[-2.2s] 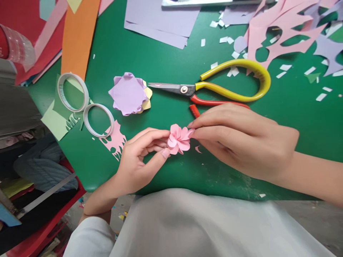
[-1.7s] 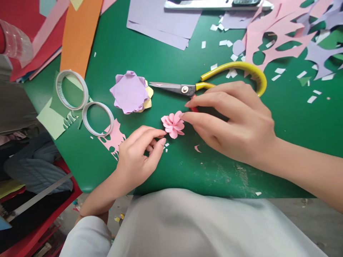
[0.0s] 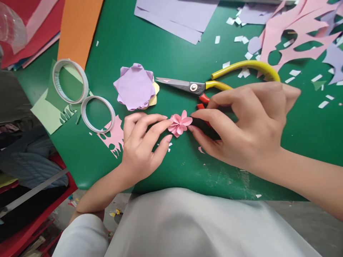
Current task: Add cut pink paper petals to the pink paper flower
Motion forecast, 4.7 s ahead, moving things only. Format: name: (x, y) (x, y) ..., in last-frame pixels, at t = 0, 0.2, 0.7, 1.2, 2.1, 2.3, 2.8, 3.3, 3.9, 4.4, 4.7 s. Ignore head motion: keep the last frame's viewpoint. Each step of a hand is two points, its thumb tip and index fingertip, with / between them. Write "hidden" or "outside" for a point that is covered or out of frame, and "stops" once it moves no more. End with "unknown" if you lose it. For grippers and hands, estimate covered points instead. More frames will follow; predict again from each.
pink paper flower: (180, 124) (180, 125) (182, 148) (183, 156) (181, 156) (182, 156) (182, 157) (182, 156) (181, 155) (180, 150) (178, 146)
left hand: (168, 132)/(172, 124) (169, 133)/(174, 124) (184, 155)/(183, 140) (186, 157)/(179, 155) (185, 159)/(179, 153) (185, 159)/(179, 154) (183, 159)/(180, 154) (183, 159)/(179, 155) (185, 158)/(179, 153) (185, 152)/(177, 149) (179, 146)/(173, 146)
right hand: (188, 124)/(199, 116) (190, 122)/(197, 120) (194, 144)/(194, 149) (202, 150)/(198, 163) (201, 158)/(194, 168) (197, 154)/(200, 172) (198, 158)/(194, 172) (200, 158)/(195, 168) (204, 158)/(203, 177) (199, 154)/(195, 165) (198, 148)/(194, 151)

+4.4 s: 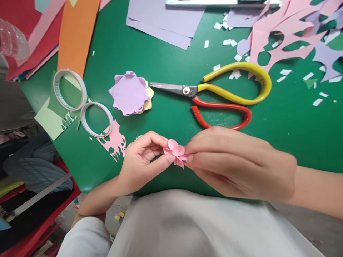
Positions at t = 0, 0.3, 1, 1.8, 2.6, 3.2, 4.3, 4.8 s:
pink paper flower: (176, 152) (174, 148) (169, 135) stops
scissors with yellow and red handles: (187, 91) (187, 91) (187, 91) (187, 90) (214, 108) (185, 136) (163, 154) (183, 126)
white tape roll: (97, 120) (97, 120) (97, 120) (97, 120) (96, 121) (83, 130) (123, 145) (125, 143)
left hand: (179, 154)/(172, 151) (174, 149)/(168, 149) (162, 134)/(161, 128) (60, 135)/(84, 160) (108, 128)/(105, 129) (107, 144)/(89, 141) (130, 164)/(135, 174) (129, 159)/(136, 171)
right hand: (192, 156)/(188, 167) (192, 150)/(187, 153) (196, 132)/(192, 136) (218, 106)/(214, 78) (210, 114)/(229, 101) (177, 140)/(211, 130) (176, 152)/(189, 141) unknown

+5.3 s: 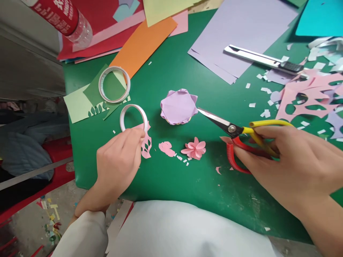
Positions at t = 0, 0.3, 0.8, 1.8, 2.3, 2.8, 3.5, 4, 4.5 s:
scissors with yellow and red handles: (233, 130) (231, 122) (245, 116) (236, 116) (233, 118) (226, 119) stops
single pink paper petal: (171, 153) (171, 153) (171, 153) (168, 146) (168, 145) (168, 146) (164, 147) (168, 150) (195, 186)
small piece of white tape: hidden (152, 130) (166, 135) (171, 134) (171, 133) (170, 135) (169, 136) (171, 135) (191, 165)
left hand: (139, 136)/(145, 139) (149, 137)/(154, 136) (158, 147)/(166, 142) (168, 143)/(173, 140) (167, 144)/(173, 140) (165, 144)/(172, 143) (162, 144)/(172, 143) (169, 147)/(176, 143) (199, 183)/(194, 172)
right hand: (234, 131)/(253, 132) (234, 126)/(253, 122) (241, 129)/(261, 120) (236, 129)/(256, 118) (234, 132)/(251, 118) (233, 134)/(248, 118) (233, 135)/(246, 118) (237, 135)/(259, 112) (203, 185)/(197, 187)

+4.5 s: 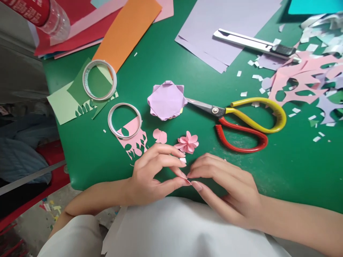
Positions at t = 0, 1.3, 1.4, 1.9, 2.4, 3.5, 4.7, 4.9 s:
single pink paper petal: (188, 181) (188, 170) (188, 170) (187, 169) (187, 171) (187, 168) (187, 173) (186, 174)
small piece of white tape: (183, 160) (187, 168) (187, 168) hidden hidden hidden hidden hidden
left hand: (191, 177)/(185, 167) (188, 169)/(188, 173) (187, 169)/(188, 172) (184, 164)/(185, 169) (186, 169)/(181, 155) (186, 172)/(186, 172) (186, 174)/(186, 175) (182, 169)/(185, 177)
right hand: (195, 179)/(189, 181) (192, 170)/(192, 168) (191, 170)/(192, 170) (195, 168)/(193, 169) (198, 170)/(196, 178) (194, 170)/(192, 175) (194, 173)/(192, 180) (193, 174)/(191, 181)

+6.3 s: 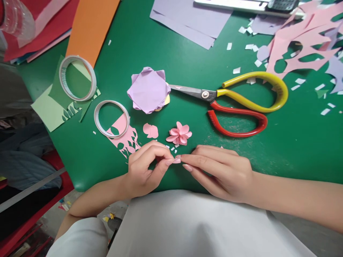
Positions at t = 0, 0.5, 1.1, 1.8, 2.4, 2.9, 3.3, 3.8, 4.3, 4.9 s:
single pink paper petal: (177, 160) (180, 162) (184, 161) (183, 161) stops
left hand: (172, 155)/(172, 163) (173, 158)/(174, 163) (176, 156)/(179, 161) (177, 158)/(178, 160) (176, 158)/(178, 161) (176, 157)/(180, 162) stops
right hand: (188, 163)/(179, 162) (188, 163)/(184, 167) (192, 160)/(191, 167) (190, 163)/(190, 169) (190, 163)/(188, 171) stops

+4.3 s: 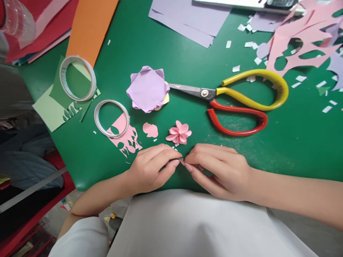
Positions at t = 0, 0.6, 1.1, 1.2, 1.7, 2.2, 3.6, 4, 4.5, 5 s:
single pink paper petal: (182, 162) (182, 162) (182, 162) (182, 162) (182, 163) (183, 163) (184, 169) stops
left hand: (176, 158)/(182, 160) (176, 157)/(181, 159) (176, 157)/(181, 159) (176, 157)/(181, 159) (176, 156)/(181, 159) (176, 158)/(180, 163) (188, 170)/(181, 168) (188, 167)/(180, 169) (186, 166)/(176, 170) (183, 164)/(180, 166)

